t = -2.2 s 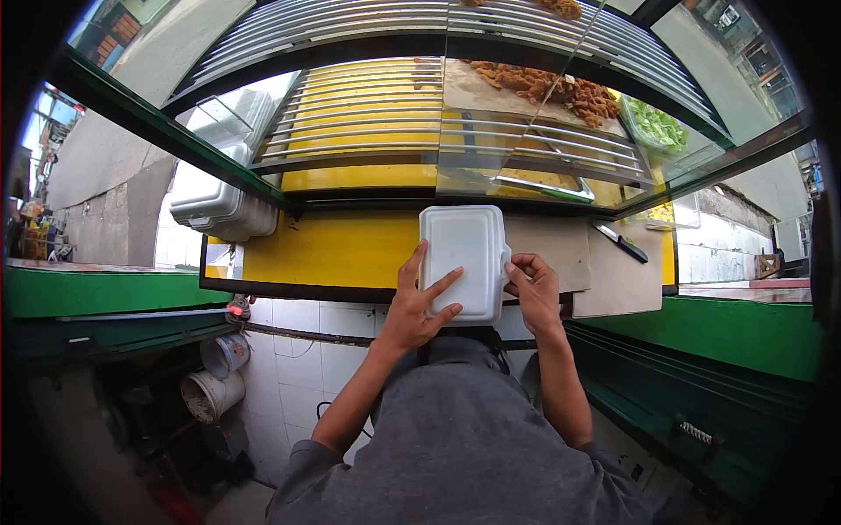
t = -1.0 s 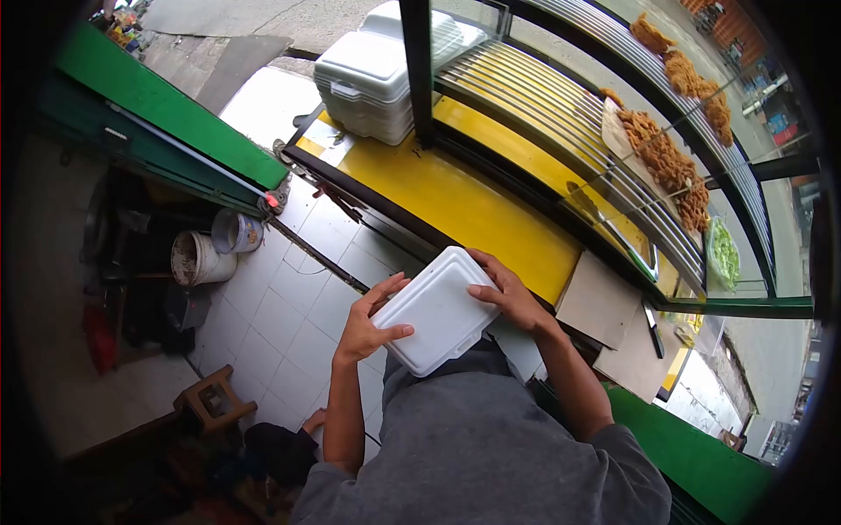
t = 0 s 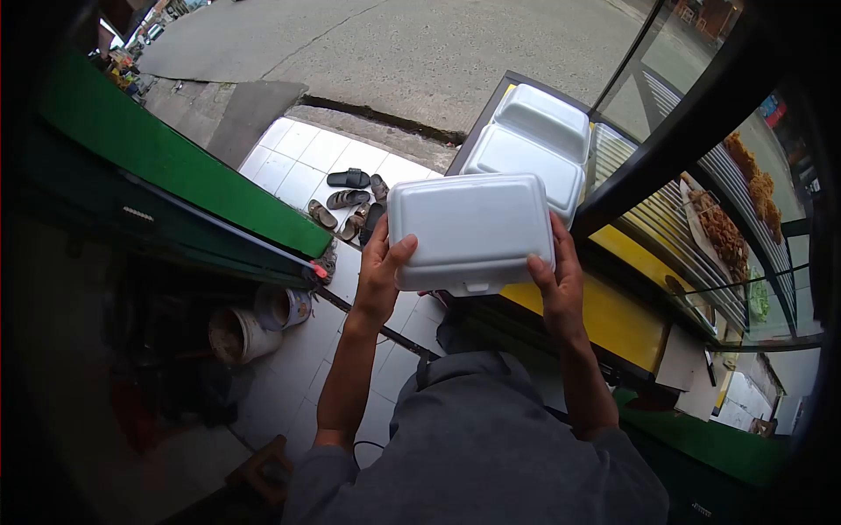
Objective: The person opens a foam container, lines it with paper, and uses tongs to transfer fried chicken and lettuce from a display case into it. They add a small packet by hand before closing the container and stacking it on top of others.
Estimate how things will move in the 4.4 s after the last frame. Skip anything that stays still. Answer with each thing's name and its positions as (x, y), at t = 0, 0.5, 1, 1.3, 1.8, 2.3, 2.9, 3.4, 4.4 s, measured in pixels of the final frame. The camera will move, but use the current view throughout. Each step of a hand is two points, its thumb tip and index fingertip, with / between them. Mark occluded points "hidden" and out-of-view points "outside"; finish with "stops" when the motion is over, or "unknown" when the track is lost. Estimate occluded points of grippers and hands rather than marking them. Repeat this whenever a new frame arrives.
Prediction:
white foam clamshell container: (469, 232) (519, 40) (549, 84) (553, 86) stops
white foam clamshell container: (532, 142) (532, 142) (532, 142) (531, 144) (533, 150) (532, 152) (528, 153) (525, 159) (570, 135)
stack of white foam containers: (532, 155) (532, 155) (532, 155) (526, 154) (527, 166) (518, 196) stops
left hand: (411, 238)/(412, 209) (473, 32)/(480, 43) (521, 70)/(523, 81) (527, 72)/(525, 85) (527, 76)/(525, 85) (518, 67)/(512, 74) (452, 162)/(465, 151) (472, 222)/(463, 159) (435, 204)/(431, 141)
right hand: (531, 258)/(549, 210) (518, 192)/(544, 156) (544, 219)/(569, 222) (550, 211)/(557, 219) (551, 225)/(555, 232) (549, 236)/(591, 233) (474, 207)/(487, 144) (475, 211)/(476, 154) (629, 195)/(655, 185)

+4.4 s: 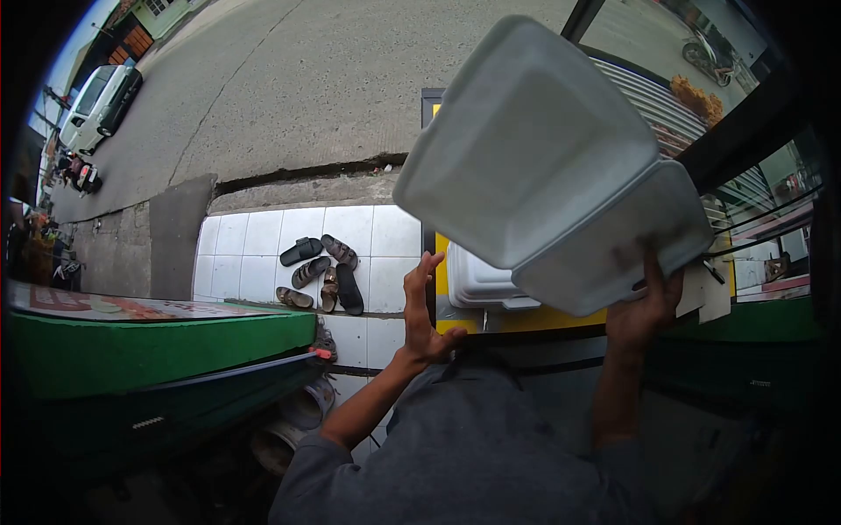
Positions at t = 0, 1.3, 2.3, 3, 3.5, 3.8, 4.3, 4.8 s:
white foam clamshell container: (559, 184) (629, 392) (634, 299) stops
sliding glass door panel: hidden (720, 214) (720, 214) (700, 193) (691, 191) (683, 194) stops
left hand: (469, 329)/(422, 253) (619, 384)/(623, 351) (603, 310)/(592, 283) (601, 310)/(597, 286) (602, 308)/(603, 294) stops
right hand: (649, 257)/(663, 227) (666, 394)/(668, 391) (778, 257)/(774, 244) (773, 245)/(768, 230) (744, 245)/(751, 224) (738, 248)/(738, 234) (677, 287)/(687, 277) (676, 276)/(686, 269)

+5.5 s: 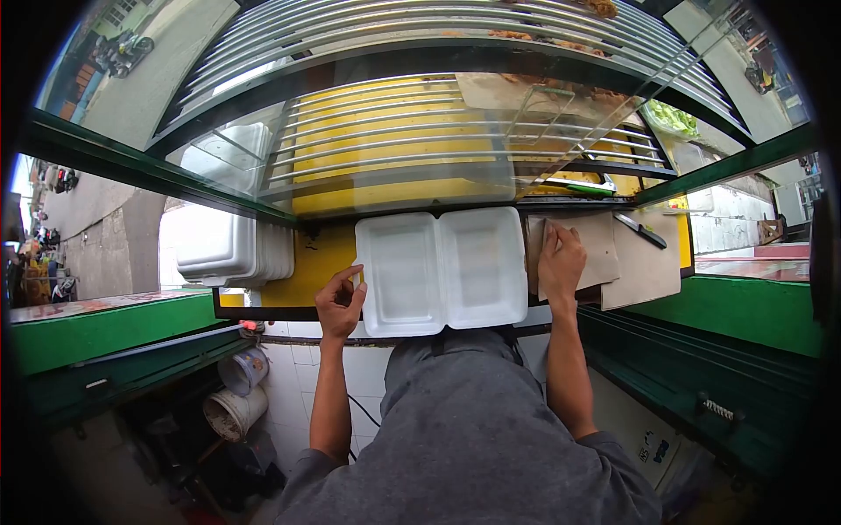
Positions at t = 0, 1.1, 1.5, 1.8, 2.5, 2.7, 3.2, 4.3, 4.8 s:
brown paper sheet: (576, 249) (593, 269) (503, 312) (456, 300) (456, 305) (456, 299) (473, 297) (489, 278) (488, 267)
left hand: (362, 285)/(359, 268) (359, 282)/(345, 256) (470, 352)/(478, 290) (439, 295)/(426, 266) (482, 292)/(461, 232) (495, 303)/(482, 244) (488, 301)/(483, 243) (462, 300)/(465, 249) (457, 297)/(464, 247)
right hand: (546, 229)/(548, 228) (584, 221)/(577, 232) (503, 382)/(522, 359) (612, 270)/(572, 242) (519, 259)/(524, 266) (518, 261)/(524, 267) (517, 265)/(524, 264) (500, 281)/(482, 236) (499, 284)/(476, 237)

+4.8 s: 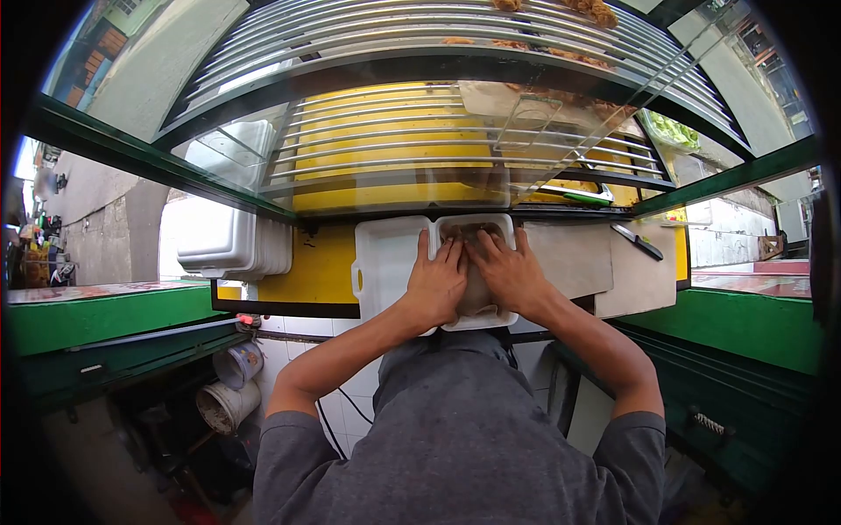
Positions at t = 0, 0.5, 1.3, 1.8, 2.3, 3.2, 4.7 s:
white foam clamshell container: (432, 272) (432, 272) (432, 272) (432, 272) (436, 268) (417, 283) (458, 272)
brown paper sheet: (473, 270) (474, 271) (478, 272) (476, 274) (478, 271) (448, 279) (497, 271)
metal tongs with green grips: (569, 194) (569, 194) (569, 194) (569, 194) (569, 194) (563, 192) (610, 134)
left hand: (450, 300)/(458, 251) (453, 297)/(461, 251) (450, 290)/(451, 264) (440, 336)/(432, 340) (462, 305)/(444, 299) (436, 344)/(430, 329) (478, 323)/(483, 326)
right hand: (492, 289)/(471, 241) (491, 297)/(480, 247) (486, 296)/(472, 250) (473, 306)/(466, 246) (466, 301)/(459, 241) (556, 200)/(580, 153) (637, 170)/(641, 150)

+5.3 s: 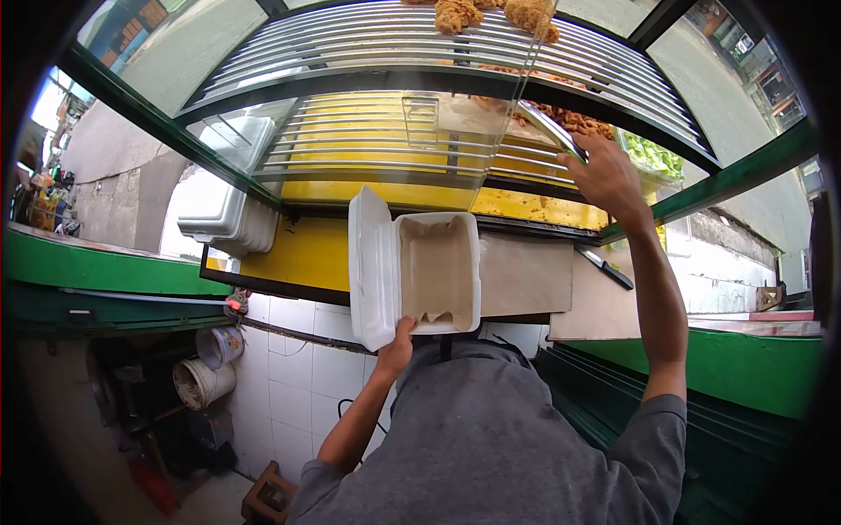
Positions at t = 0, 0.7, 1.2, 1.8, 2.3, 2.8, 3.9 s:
white foam clamshell container: (410, 272) (430, 271) (433, 273) (437, 272) stops
brown paper sheet: (436, 272) (457, 274) (464, 277) (468, 276) (471, 273) stops
metal tongs with green grips: (549, 131) (552, 132) (550, 132) (587, 280) (589, 150) (606, 173) (589, 243)
small fried chicken piece: hidden (503, 107) (508, 110) (494, 242) (465, 281) stops
small fried chicken piece: hidden hidden hidden hidden hidden (556, 120) (470, 262)
left hand: (409, 317)/(418, 322) (422, 315)/(428, 322) (427, 315)/(435, 322) (435, 317)/(440, 324) stops
right hand: (567, 155)/(577, 136) (578, 161)/(582, 141) (587, 153)/(584, 147) (631, 316)/(630, 277) (606, 190)/(619, 173) (636, 223)/(645, 189) (633, 292)/(634, 243)

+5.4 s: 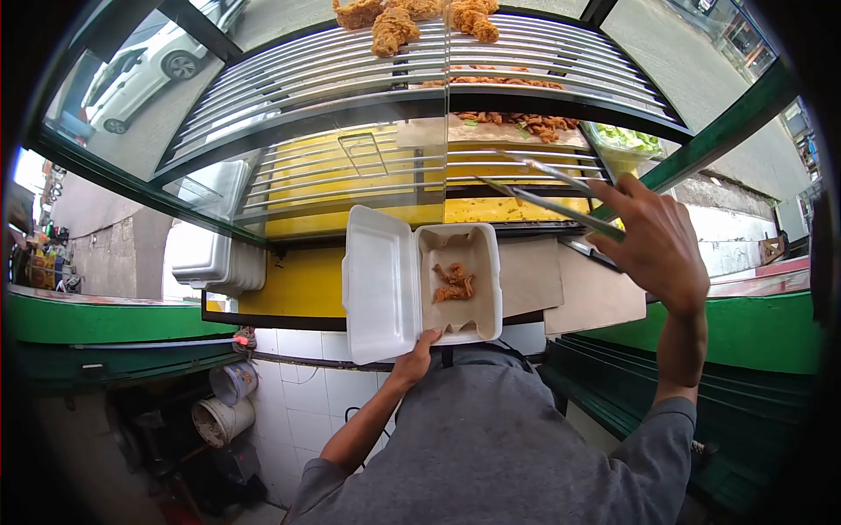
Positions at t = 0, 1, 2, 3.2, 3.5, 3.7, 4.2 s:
metal tongs with green grips: (559, 193) (542, 141) (567, 144) (571, 171) (554, 281) (581, 216) (580, 142)
small fried chicken piece: hidden (510, 127) (452, 286) stops
small fried chicken piece: hidden hidden hidden (509, 142) (465, 280) (466, 287) (464, 291)
small lettuce scrap: hidden hidden hidden hidden (456, 282) (445, 319) (442, 321)
right hand: (602, 236)/(600, 186) (586, 164)/(581, 149) (616, 168)/(611, 158) (616, 205)/(616, 175) (604, 316)/(600, 262) (620, 259)/(622, 214) (618, 164)/(618, 159)

